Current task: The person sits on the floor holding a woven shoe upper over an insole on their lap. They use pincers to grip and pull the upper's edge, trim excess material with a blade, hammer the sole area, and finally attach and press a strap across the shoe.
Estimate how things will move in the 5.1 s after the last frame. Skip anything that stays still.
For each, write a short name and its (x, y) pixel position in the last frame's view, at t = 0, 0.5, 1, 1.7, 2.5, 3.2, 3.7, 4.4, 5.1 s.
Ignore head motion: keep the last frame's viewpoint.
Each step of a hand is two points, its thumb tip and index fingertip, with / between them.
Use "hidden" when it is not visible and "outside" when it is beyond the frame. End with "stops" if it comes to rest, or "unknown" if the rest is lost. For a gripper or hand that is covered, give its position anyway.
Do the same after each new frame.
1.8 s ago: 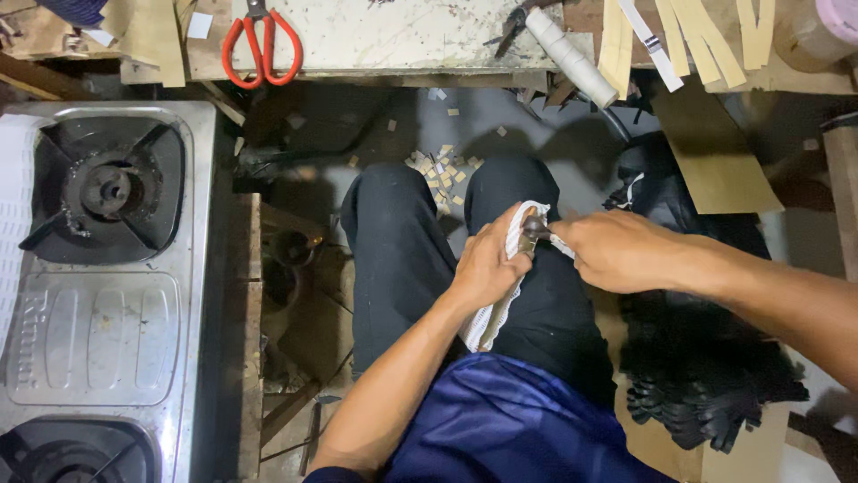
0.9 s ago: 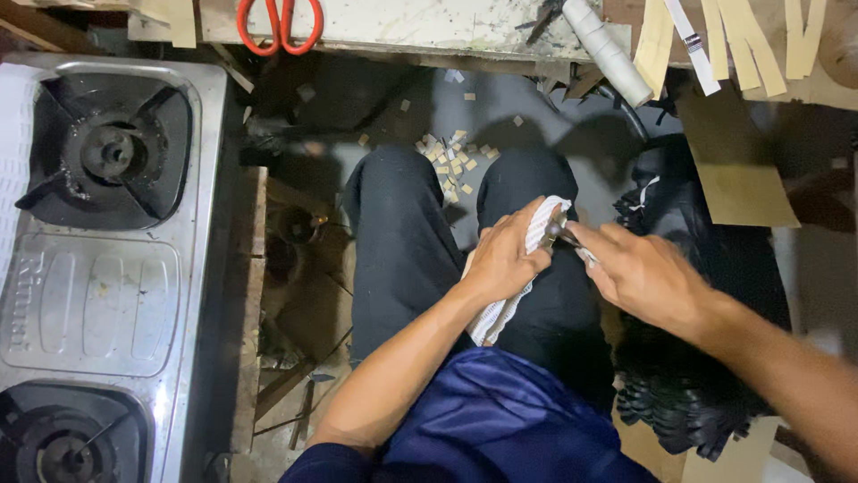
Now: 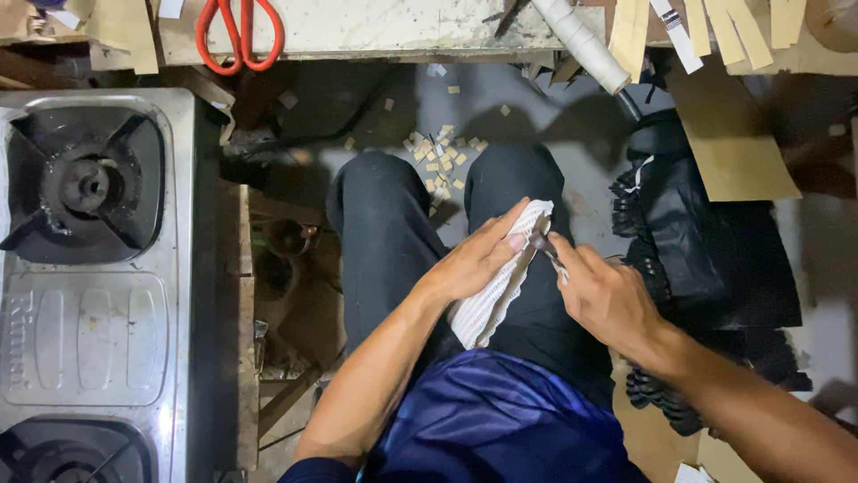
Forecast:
white woven shoe on a last: (499, 279) (502, 282) (494, 280) (506, 285) (499, 280) (500, 282) (501, 283) (496, 288) (478, 282)
metal pincers with white-wrapped handles: (552, 252) (555, 253) (544, 248) (568, 260) (556, 252) (555, 250) (557, 251) (567, 262) (521, 254)
left hand: (521, 240)/(524, 200) (523, 265)/(517, 200) (520, 259)/(518, 192) (530, 259)/(523, 206) (523, 243)/(528, 201) (525, 244)/(522, 204) (529, 225)/(530, 202) (522, 231)/(524, 206) (486, 221)/(497, 216)
right hand: (560, 277)/(553, 233) (585, 277)/(557, 230) (572, 270)/(544, 223) (579, 281)/(558, 253) (570, 274)/(557, 234) (569, 277)/(563, 234) (570, 275)/(564, 228) (563, 273)/(559, 251) (524, 270)/(526, 264)

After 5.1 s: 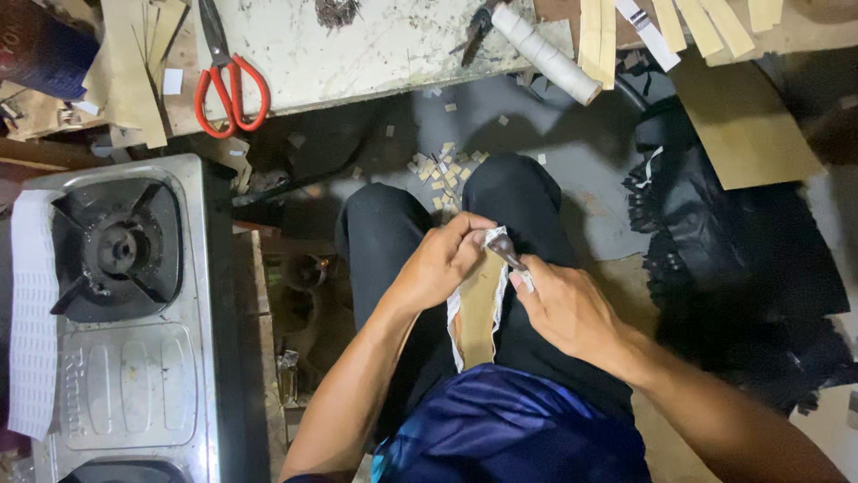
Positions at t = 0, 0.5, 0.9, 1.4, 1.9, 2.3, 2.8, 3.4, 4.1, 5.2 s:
white woven shoe on a last: (477, 298) (476, 288) (489, 299) (537, 310) (530, 305) (548, 307) (514, 298) (482, 233) (416, 219) (432, 237)
metal pincers with white-wrapped handles: (517, 266) (601, 304) (560, 298) (612, 306) (605, 302) (614, 303) (568, 301) (564, 215) (438, 198) (468, 246)
left hand: (477, 237)/(489, 230) (444, 218)/(494, 219) (474, 245)/(502, 234) (538, 297)/(547, 270) (529, 291)/(538, 264) (553, 303)/(557, 271) (507, 281)/(523, 255) (451, 225)/(470, 170) (383, 195)/(406, 158) (411, 227)/(426, 194)
right hand: (521, 281)/(524, 275) (579, 298)/(563, 270) (555, 301)/(550, 312) (618, 327)/(625, 323) (609, 323)/(601, 317) (637, 332)/(607, 299) (566, 316)/(558, 276) (585, 247)/(549, 177) (464, 232)/(434, 182) (482, 267)/(460, 215)

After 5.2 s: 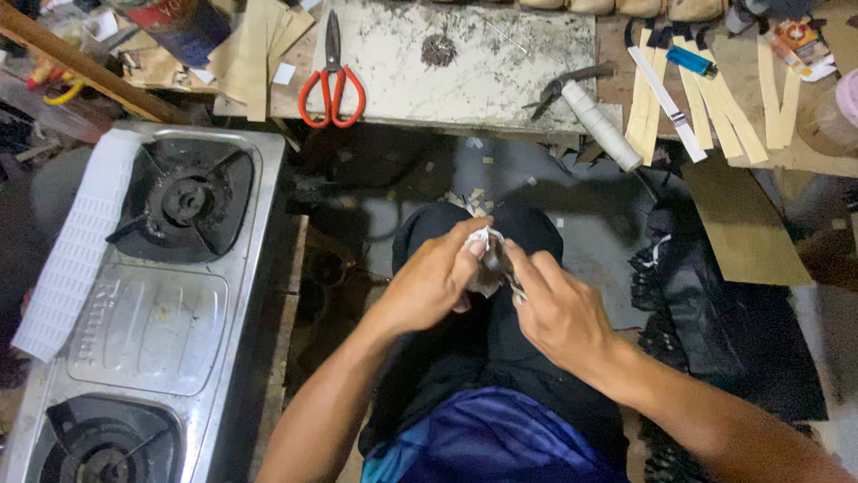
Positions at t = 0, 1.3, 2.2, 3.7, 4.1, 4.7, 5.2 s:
white woven shoe on a last: (485, 263) (489, 275) (487, 279) stops
metal pincers with white-wrapped handles: (512, 279) (538, 303) (531, 319) (506, 326) (489, 328) (506, 353) (484, 336)
left hand: (473, 249)/(485, 226) (500, 299)/(499, 258) (488, 308)/(492, 271) (463, 301)/(469, 267) (466, 309)/(476, 276) (458, 326)/(465, 283) (459, 309)/(468, 278)
right hand: (519, 301)/(511, 250) (558, 332)/(525, 296) (540, 339)/(524, 319) (493, 337)/(481, 308) (505, 349)/(503, 321) (497, 355)/(491, 363) (489, 351)/(498, 351)

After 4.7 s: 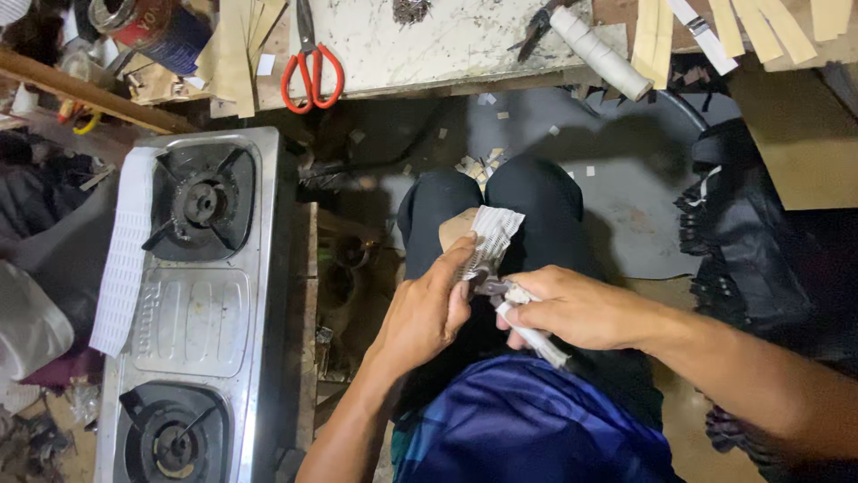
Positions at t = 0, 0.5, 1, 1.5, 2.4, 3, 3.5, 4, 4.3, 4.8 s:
white woven shoe on a last: (483, 244) (480, 240) (475, 243) (470, 239) (467, 239) (470, 289) (466, 269) (491, 268) (492, 276) (495, 282)
metal pincers with white-wrapped handles: (517, 311) (496, 296) (539, 288) (489, 290) (494, 297) (480, 58) (443, 16) (456, 32) stops
hammer with white-wrapped handle: (589, 44) (589, 44) (589, 44) (589, 44) (589, 44) (589, 44) (589, 44) (583, 19) (689, 242) (556, 261)
left hand: (462, 289)/(464, 243) (457, 271)/(464, 237) (437, 269)/(443, 241) (425, 269)/(432, 236) (435, 271)/(442, 237) (437, 234)/(461, 232) (431, 211)/(438, 213) (487, 182)/(494, 187) (500, 191)/(507, 200) (507, 195)/(513, 200)
right hand: (506, 314)/(502, 323) (500, 311)/(512, 310) (501, 292)/(489, 275) (479, 299)/(485, 303) (498, 314)/(484, 297) (491, 79)/(497, 72) (431, 33)/outside (579, 31)/outside (667, 250)/(634, 226) (557, 285)/(565, 274)

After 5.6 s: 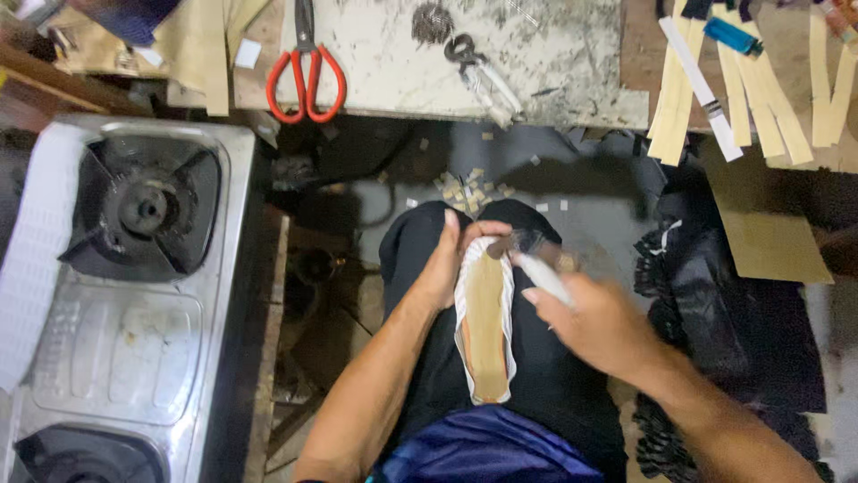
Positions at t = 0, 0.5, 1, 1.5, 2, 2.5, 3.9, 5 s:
white woven shoe on a last: (485, 319) (488, 320) (487, 312) (487, 319) (488, 318) (488, 315) (465, 329) (457, 320)
hammer with white-wrapped handle: (542, 274) (620, 313) (603, 364) (526, 273) (563, 269) (686, 264) (610, 82) (621, 99)
left hand: (449, 204)/(516, 225) (438, 199)/(511, 205) (430, 197)/(502, 192) (446, 193)/(511, 196) (450, 201)/(513, 201) (453, 197)/(511, 198) (401, 266)/(458, 244) (393, 223)/(435, 242)
right hand: (537, 301)/(551, 281) (554, 329)/(555, 292) (528, 354)/(525, 316) (524, 305)/(533, 267) (561, 307)/(564, 262) (591, 300)/(601, 265) (598, 124)/(616, 62) (483, 409)/(502, 374)

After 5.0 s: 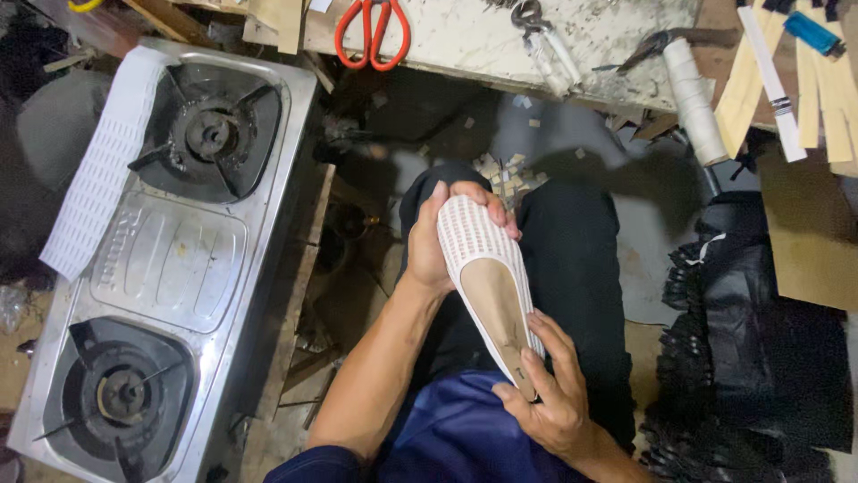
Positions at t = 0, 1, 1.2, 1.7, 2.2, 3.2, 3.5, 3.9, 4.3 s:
white woven shoe on a last: (488, 288) (531, 320) (535, 322) (509, 297) (493, 301) (486, 306) (499, 313) (526, 340) (505, 325)
metal pincers with white-wrapped handles: (544, 44) (544, 44) (544, 44) (544, 44) (544, 44) (586, 45) (570, 308) (583, 341) (549, 333)
left hand: (440, 185)/(479, 208) (524, 306)/(546, 252) (526, 296)/(550, 253) (510, 237)/(510, 200) (494, 239)/(500, 216) (485, 284)/(484, 235) (503, 286)/(502, 233) (529, 321)/(546, 267) (507, 299)/(514, 250)
right hand: (498, 382)/(525, 346) (566, 295)/(554, 257) (568, 296)/(573, 259) (571, 273)/(573, 244) (571, 200)/(576, 179) (622, 72)/(643, 22) (572, 329)/(578, 342) (573, 347)/(567, 358) (547, 341)/(531, 341)

